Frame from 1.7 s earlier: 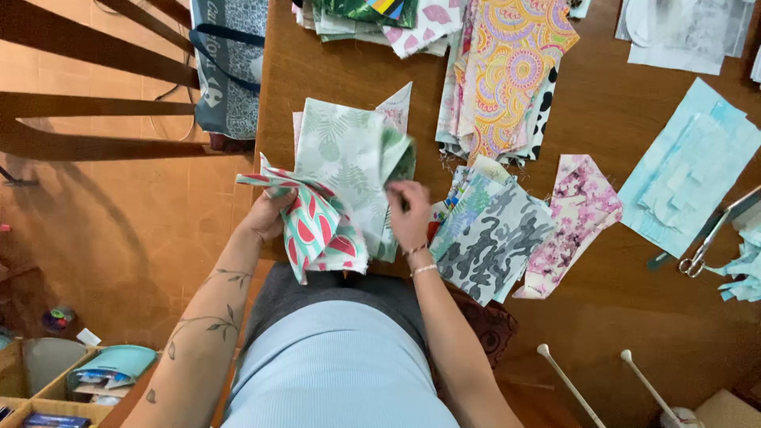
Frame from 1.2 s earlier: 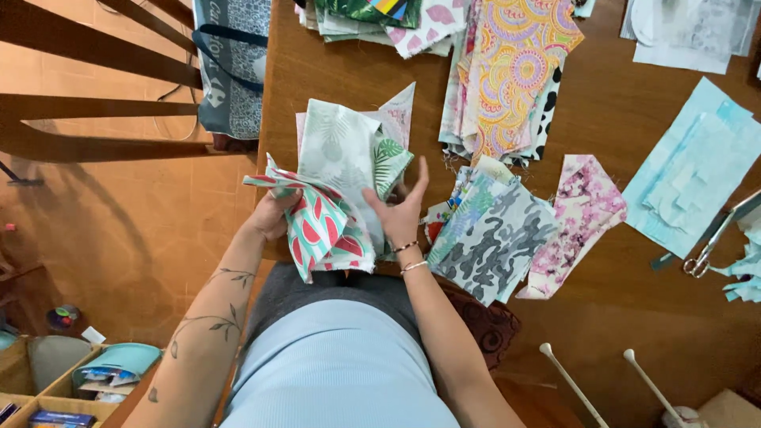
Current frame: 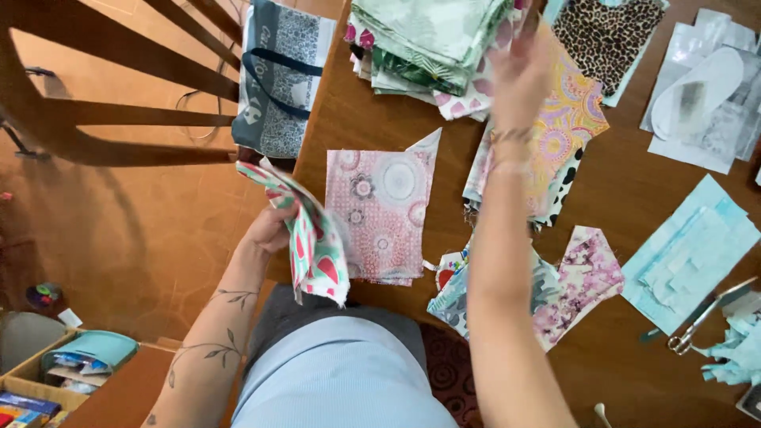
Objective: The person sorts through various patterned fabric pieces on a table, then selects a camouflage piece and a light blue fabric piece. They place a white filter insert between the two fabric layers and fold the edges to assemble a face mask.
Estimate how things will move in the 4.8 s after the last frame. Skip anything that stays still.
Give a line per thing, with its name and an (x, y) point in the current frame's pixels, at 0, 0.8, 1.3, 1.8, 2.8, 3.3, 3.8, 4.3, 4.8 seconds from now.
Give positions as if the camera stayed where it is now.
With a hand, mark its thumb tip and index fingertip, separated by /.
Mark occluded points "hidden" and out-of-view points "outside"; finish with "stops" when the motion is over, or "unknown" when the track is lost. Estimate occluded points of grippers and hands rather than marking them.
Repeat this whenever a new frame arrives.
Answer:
watermelon-print fabric: (312, 235) (362, 228) (386, 201) (426, 13) outside outside outside outside hidden
pink circle-patterned fabric stack: (378, 214) (410, 192) (453, 152) (494, 56) (523, 55) (523, 55) hidden hidden hidden
orange paisley fabric stack: (556, 131) (556, 131) (556, 131) (556, 131) (525, 150) (503, 118) (449, 13) (425, 68) (425, 68)
gray camouflage fabric: (542, 283) (542, 283) (542, 283) (542, 283) (542, 283) (542, 283) (542, 283) (517, 305) (469, 271)
blue-green tropical-print fabric stack: (453, 291) (453, 291) (453, 291) (453, 291) (453, 291) (453, 291) (453, 291) (453, 291) (455, 245)
left hand: (302, 206)/(304, 197) (343, 215)/(335, 206) (360, 183)/(356, 177) outside (488, 155)/(464, 153) (463, 108)/(468, 124) outside (424, 127)/(431, 110) (428, 253)/(420, 236)
right hand: (477, 51)/(503, 44) (407, 233)/(409, 209) (443, 218)/(448, 201) (466, 235)/(462, 225) (518, 189)/(531, 187) (548, 231)/(566, 184) (483, 224)/(486, 209) (529, 288)/(544, 285) (437, 276)/(457, 263)

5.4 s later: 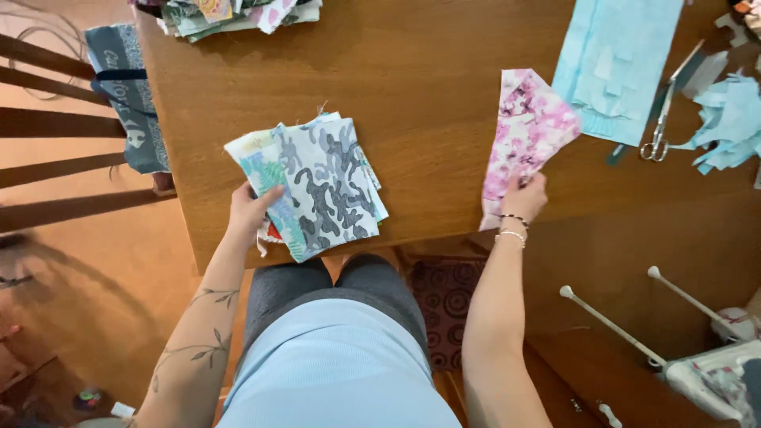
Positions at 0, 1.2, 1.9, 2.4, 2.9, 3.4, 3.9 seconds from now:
gray camouflage fabric: (329, 187) (242, 236) (242, 236) (312, 185) (397, 150) (390, 152) (341, 175)
blue-green tropical-print fabric stack: (268, 172) (239, 169) (239, 169) (281, 182) (361, 145) (395, 147) (395, 147)
pink floral fabric: (526, 137) (317, 196) (293, 169) (244, 170) (237, 140) stops
left hand: (285, 189)/(274, 182) (291, 197)/(266, 169) (260, 177)/(245, 161) (209, 179)/(201, 181) (223, 160)/(189, 134) (360, 196)/(351, 174) (327, 168)/(352, 167)
right hand: (514, 175)/(526, 177) (273, 199)/(304, 217) (352, 101)/(354, 96) (340, 187)/(365, 153) (429, 155)/(457, 130) (414, 167)/(426, 162) (346, 201)/(352, 190)

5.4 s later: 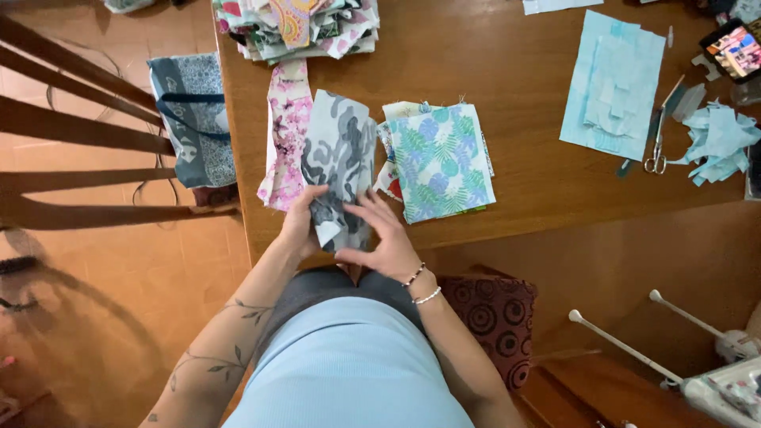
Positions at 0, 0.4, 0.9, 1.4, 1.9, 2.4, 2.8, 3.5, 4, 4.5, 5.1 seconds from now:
gray camouflage fabric: (340, 166) (377, 185) (508, 164) (548, 162) (548, 162) (548, 162) (548, 162) (548, 162) (548, 162) (548, 162) (509, 148)
blue-green tropical-print fabric stack: (440, 162) (440, 162) (440, 162) (440, 162) (455, 157) (459, 164) (440, 166) (395, 166) (301, 156) (300, 154) (288, 153)
left hand: (323, 187)/(334, 192) (359, 170)/(382, 190) (447, 179)/(440, 169) (422, 190)/(399, 168) (429, 176)/(437, 166) (482, 205)/(492, 188) (420, 200)/(398, 185) (368, 190)/(358, 180) (281, 161)/(245, 138) (353, 165)/(307, 128) (488, 164)/(466, 158)
right hand: (338, 256)/(347, 205) (411, 200)/(395, 194) (559, 180)/(560, 180) (552, 156)/(555, 140) (476, 172)/(479, 153) (492, 157)/(481, 158) (478, 173)/(481, 157) (444, 179)/(441, 171) (406, 195)/(403, 189) (429, 179)/(428, 173) (487, 179)/(489, 161)

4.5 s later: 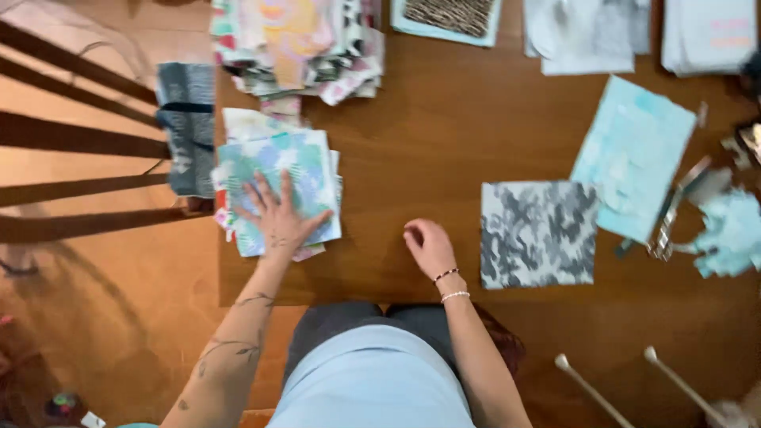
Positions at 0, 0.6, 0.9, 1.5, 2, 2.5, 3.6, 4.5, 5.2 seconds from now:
gray camouflage fabric: (537, 233) (501, 209) (498, 225) (473, 230) (479, 220) (485, 216) (474, 225) stops
small light blue sheet: (634, 160) (634, 160) (634, 160) (634, 160) (634, 160) (634, 160) (634, 160) (649, 160) (735, 168)
left hand: (329, 212)/(285, 170) (472, 228)/(453, 214) (463, 230)/(457, 219) (429, 239)/(412, 225) (424, 233)/(419, 228) (430, 227)/(423, 223) (481, 272)/(493, 224) stops
right hand: (409, 234)/(409, 227) (471, 239)/(477, 221) (535, 228)/(533, 219) (528, 230)/(532, 224) (541, 221)/(545, 216) (541, 215)/(547, 208) (638, 212)/(649, 207) (672, 191)/(676, 184) (744, 197)/(750, 186)

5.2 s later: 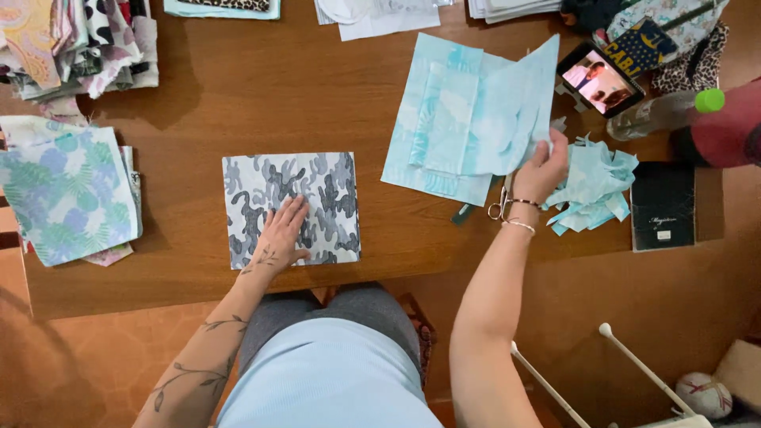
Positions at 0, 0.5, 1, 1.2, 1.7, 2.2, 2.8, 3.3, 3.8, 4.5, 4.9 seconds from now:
small light blue sheet: (514, 113) (452, 122) (465, 123) (408, 206) (311, 214) (292, 210) (294, 211) (292, 211) (291, 211) (409, 138) (437, 98)
left hand: (308, 258)/(308, 206) (307, 260)/(307, 208) (328, 249)/(327, 215) (348, 251)/(332, 206) (287, 223)/(280, 223) (255, 222)/(243, 215) (250, 216)/(245, 215) (246, 215)/(249, 219) (242, 212)/(245, 225) (252, 214)/(248, 221) (253, 216)/(249, 223)
right hand: (542, 144)/(546, 132) (434, 145)/(433, 138) (458, 158)/(454, 144) (423, 184)/(419, 176) (357, 205)/(363, 188) (331, 212)/(344, 202) (338, 211)/(347, 204) (338, 215)/(348, 203) (338, 214)/(349, 204) (456, 162)/(467, 150) (434, 148)/(441, 145)

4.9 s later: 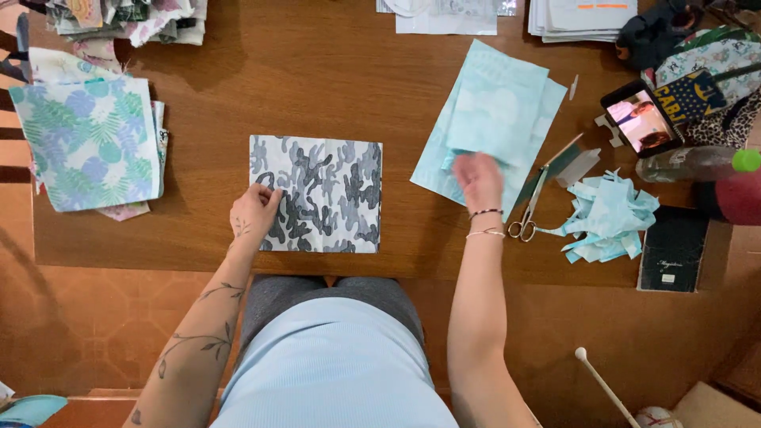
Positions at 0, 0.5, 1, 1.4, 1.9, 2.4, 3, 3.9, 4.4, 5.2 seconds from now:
gray camouflage fabric: (315, 195) (302, 191) (286, 188) (286, 188) (286, 188) (286, 186) (293, 184) (257, 212) stops
small light blue sheet: (497, 107) (497, 107) (497, 107) (457, 142) (472, 141) (480, 133) (480, 133) (480, 133) (481, 132) (355, 185)
stack of light blue sheets: (482, 140) (464, 130) (423, 151) (432, 146) (449, 143) (452, 136) stops
left hand: (279, 192)/(272, 198) (269, 195)/(262, 196) (334, 178)/(332, 167) (372, 149)/(359, 139) (339, 188)/(340, 178) (293, 209)/(292, 185) (318, 214)/(311, 187) (318, 216)/(311, 187) (319, 217)/(312, 187) (322, 210)/(305, 163)
right hand: (474, 155)/(481, 153) (417, 182)/(432, 161) (493, 147)/(516, 143) (489, 155)/(503, 156) (507, 154)/(515, 155) (506, 157)/(518, 143) (406, 171)/(419, 158) (472, 164)/(488, 166) (511, 160)/(505, 173) (407, 153)/(413, 140)

